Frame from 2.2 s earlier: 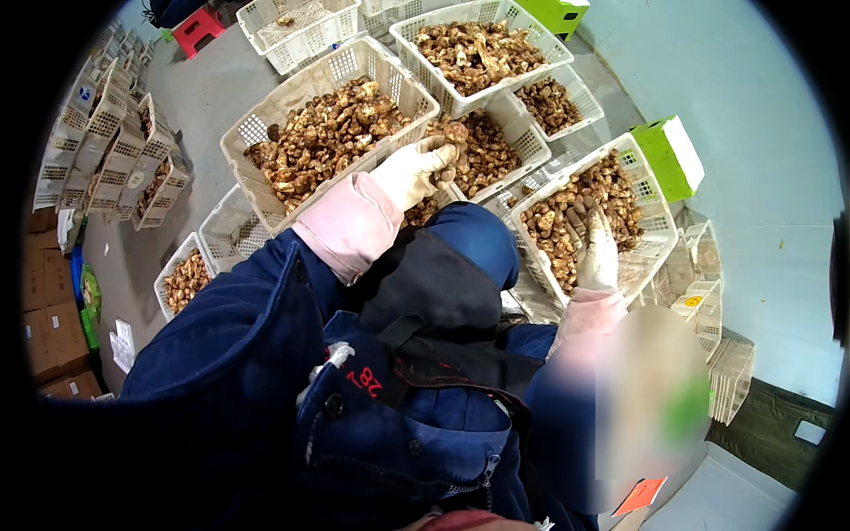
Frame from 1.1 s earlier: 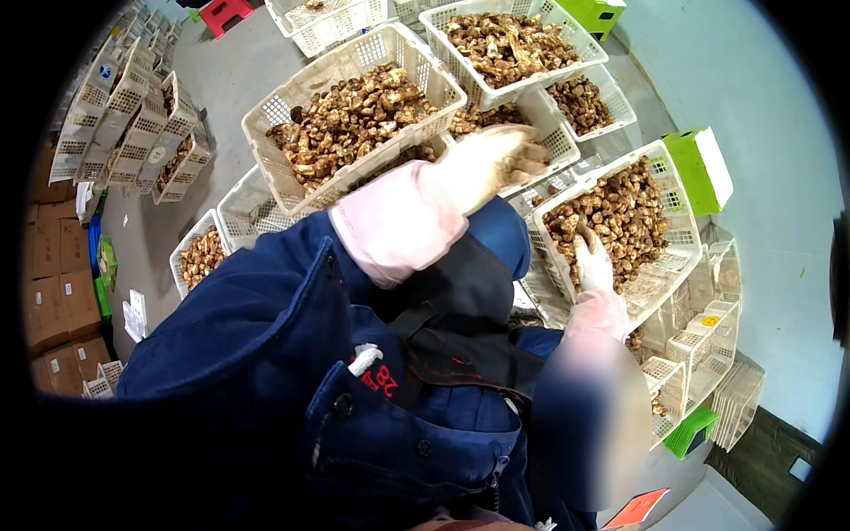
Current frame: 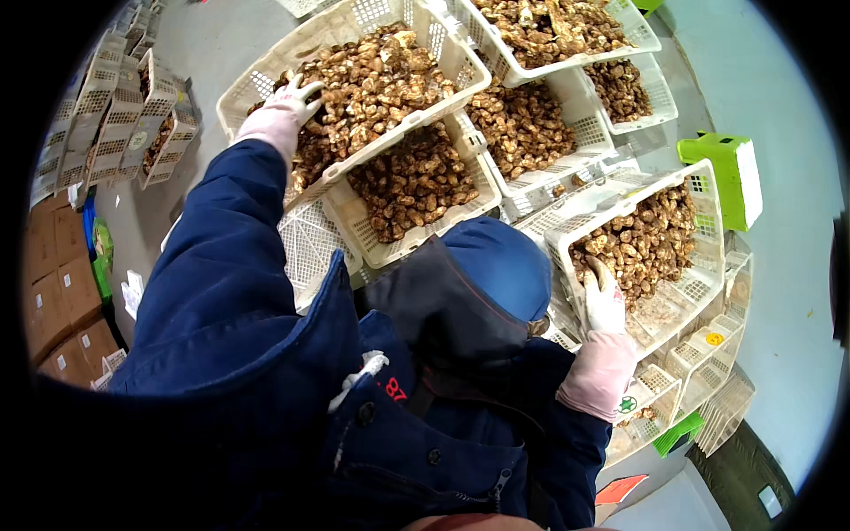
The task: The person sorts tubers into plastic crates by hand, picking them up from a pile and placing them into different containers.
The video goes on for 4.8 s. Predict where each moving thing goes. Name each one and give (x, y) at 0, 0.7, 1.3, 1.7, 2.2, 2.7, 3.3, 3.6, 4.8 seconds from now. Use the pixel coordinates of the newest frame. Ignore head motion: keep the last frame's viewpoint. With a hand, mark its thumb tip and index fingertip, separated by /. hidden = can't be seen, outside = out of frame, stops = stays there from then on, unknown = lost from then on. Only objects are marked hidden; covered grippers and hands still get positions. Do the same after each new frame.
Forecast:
small bunch of brown tubers: hidden hidden hidden hidden (659, 276) (663, 272) (662, 256) (661, 249) (638, 184)
left hand: (325, 100)/(327, 80) (347, 125)/(351, 108) (653, 187)/(659, 188) (661, 212)/(665, 210) (656, 283)/(666, 266) (657, 295)/(675, 264) (664, 274)/(669, 255) (663, 258)/(676, 243) (657, 171)/(649, 151)
right hand: (591, 278)/(596, 264) (609, 275)/(619, 261) (618, 267)/(632, 252) (610, 266)/(626, 255) (645, 290)/(671, 276) (650, 292)/(672, 285) (646, 286)/(670, 277) (636, 281)/(653, 268) (621, 259)/(624, 243)

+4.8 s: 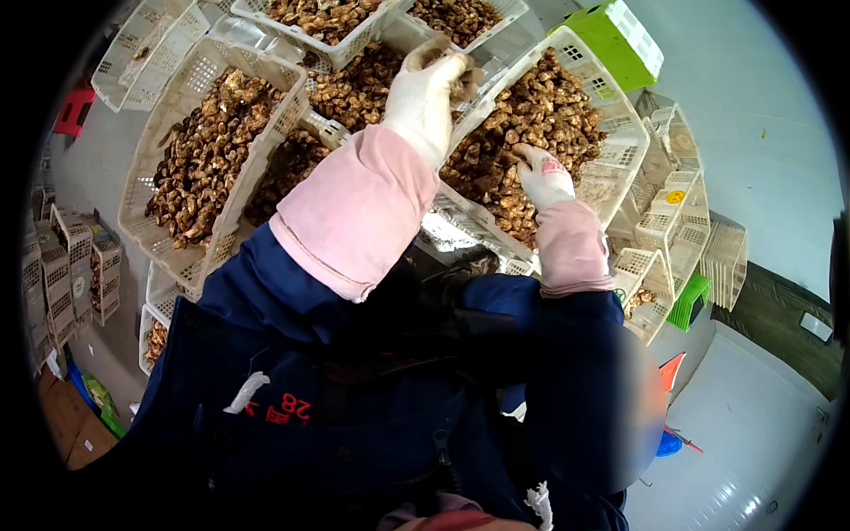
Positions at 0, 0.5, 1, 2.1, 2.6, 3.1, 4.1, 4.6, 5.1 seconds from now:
small bunch of brown tubers: (460, 80) (507, 108) (529, 157) (286, 224) (289, 221) hidden hidden hidden hidden
left hand: (467, 56)/(457, 44) (521, 83)/(522, 76) (556, 168)/(546, 147) (246, 182)/(289, 171) (266, 191)/(294, 171) (281, 163)/(288, 151) (481, 76)/(492, 70) (497, 90)/(510, 85) (531, 133)/(538, 127)
right hand: (518, 164)/(516, 147) (529, 157)/(533, 152) (559, 177)/(538, 165) (497, 169)/(509, 130) (508, 178)/(518, 141) (535, 192)/(544, 161) (509, 187)/(521, 170) (504, 192)/(508, 176) (553, 181)/(555, 157)

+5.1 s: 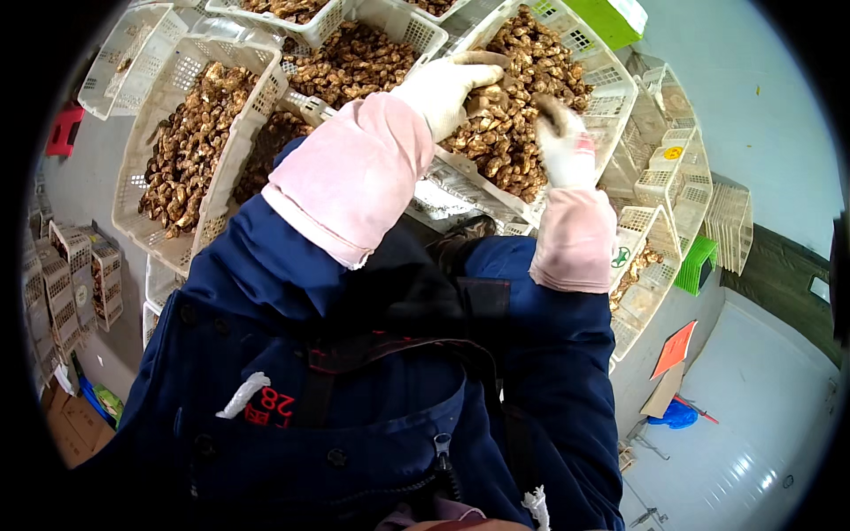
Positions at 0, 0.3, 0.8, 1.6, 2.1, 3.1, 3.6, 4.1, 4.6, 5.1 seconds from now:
handful of brown tubers: (486, 101) (483, 94) (492, 98) (493, 91) (499, 98) (503, 123) (507, 148) (454, 91) (407, 88) (422, 94)
dark brown tuber: hidden hidden hidden hidden (566, 113) (525, 330) (514, 307) hidden hidden hidden
left hand: (498, 70)/(507, 65) (495, 59)/(502, 53) (506, 74)/(510, 63) (502, 60)/(513, 65) (515, 71)/(523, 72) (504, 127)/(531, 103) (532, 112)/(547, 113) (452, 62)/(467, 53) (391, 43)/(438, 34) (412, 47)/(457, 41)
right hand: (535, 124)/(534, 100) (497, 168)/(499, 151) (532, 109)/(539, 93) (485, 173)/(493, 164) (565, 125)/(553, 110) (533, 327)/(528, 322) (519, 313)/(521, 305) (573, 188)/(576, 170) (533, 171)/(533, 159) (518, 171)/(522, 163)

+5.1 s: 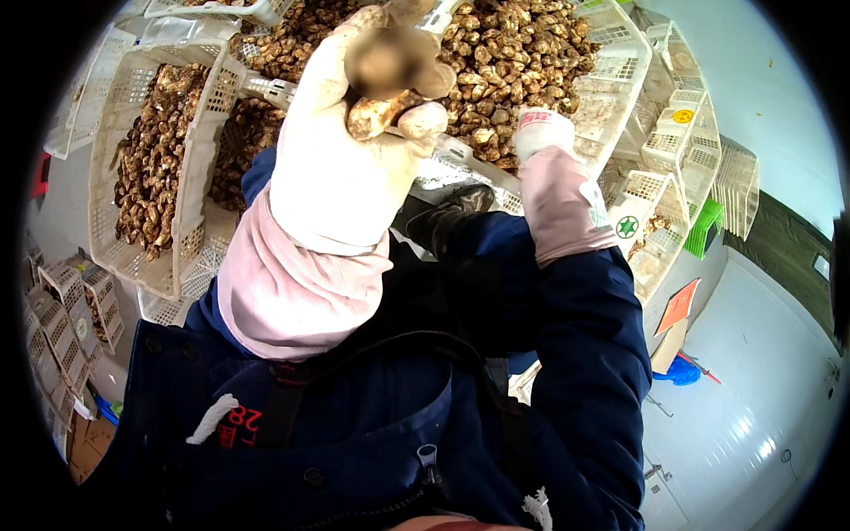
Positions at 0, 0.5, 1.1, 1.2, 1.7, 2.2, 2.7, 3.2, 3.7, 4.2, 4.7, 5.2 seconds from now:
handful of brown tubers: (385, 85) (380, 87) (439, 98) (464, 107) (536, 108) (516, 108) (510, 114) (506, 121) (535, 129) (440, 86) (439, 98) (488, 105)
plump tan tuber: hidden hidden (539, 85) (580, 73) (584, 101) (555, 91) (584, 81) (623, 217) hidden hidden hidden hidden
left hand: (359, 20)/(429, 1) (359, 21)/(432, 4) (433, 32)/(481, 32) (486, 52)/(519, 61) (557, 97)/(561, 77) (545, 100)/(539, 68) (512, 67)/(539, 62) (528, 100)/(550, 74) (530, 81)/(540, 73) (424, 32)/(466, 24) (422, 39)/(470, 35) (487, 62)/(513, 48)
right hand: (517, 140)/(521, 130) (482, 143)/(487, 119) (544, 94)/(565, 83) (585, 99)/(603, 87) (586, 119)/(615, 85) (549, 108)/(576, 72) (596, 109)/(610, 79) (632, 238)/(642, 216) (615, 228)/(633, 204) (551, 152)/(552, 137) (513, 125)/(532, 125) (543, 79)/(531, 76)

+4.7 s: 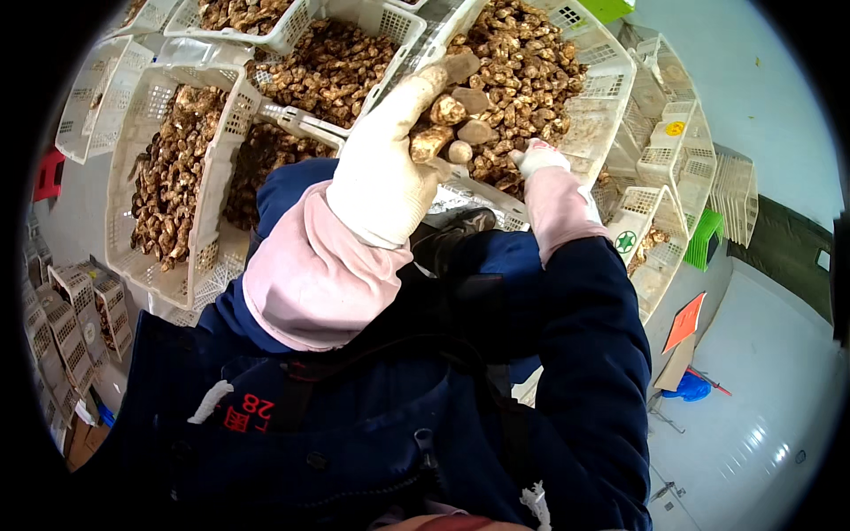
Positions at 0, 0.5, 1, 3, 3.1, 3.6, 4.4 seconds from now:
handful of brown tubers: (442, 125) (485, 131) (508, 134) (466, 87) (472, 86) (516, 129) (505, 103)
small brown tuber: hidden (537, 108) (535, 129) hidden hidden hidden hidden
small brown tuber: hidden hidden hidden hidden (555, 116) (564, 98) (518, 60)
left hand: (428, 75)/(469, 71) (483, 94)/(506, 81) (528, 105)/(531, 94) (461, 41)/(485, 37) (467, 35)/(490, 32) (542, 98)/(541, 98) (527, 68)/(519, 67)
right hand: (514, 153)/(533, 152) (538, 107)/(528, 106) (519, 143)/(540, 115) (533, 134)/(543, 120) (543, 119)/(554, 115) (579, 99)/(576, 85) (532, 138)/(552, 135)

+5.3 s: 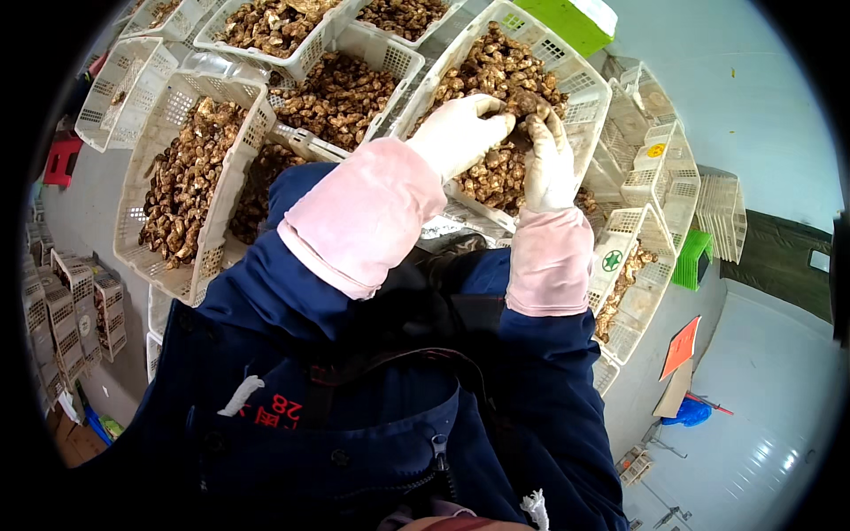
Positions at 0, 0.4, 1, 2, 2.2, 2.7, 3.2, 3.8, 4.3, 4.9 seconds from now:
handful of brown tubers: (495, 130) (492, 128) (482, 118) hidden hidden hidden hidden hidden hidden hidden
dark-capped brown tubers: (529, 106) (564, 122) (546, 107) hidden hidden hidden hidden hidden hidden hidden
small tan tuber: hidden hidden hidden hidden hidden hidden hidden (529, 156) (488, 143) (457, 122)
left hand: (512, 123)/(502, 115) (502, 96)/(517, 105) (478, 77)/(494, 78) (155, 177)/(174, 176) (186, 184)/(205, 176) (456, 110)/(475, 116) (462, 101)/(483, 104) (511, 140)/(524, 148) (479, 106)/(498, 110) (458, 101)/(462, 87)
right hand: (532, 120)/(534, 103) (594, 122)/(574, 105) (599, 111)/(564, 80) (578, 96)/(554, 72) (557, 98)/(551, 81) (552, 147)/(564, 130) (506, 171)/(515, 155) (526, 156)/(532, 142) (638, 152)/(642, 141) (557, 141)/(565, 127)

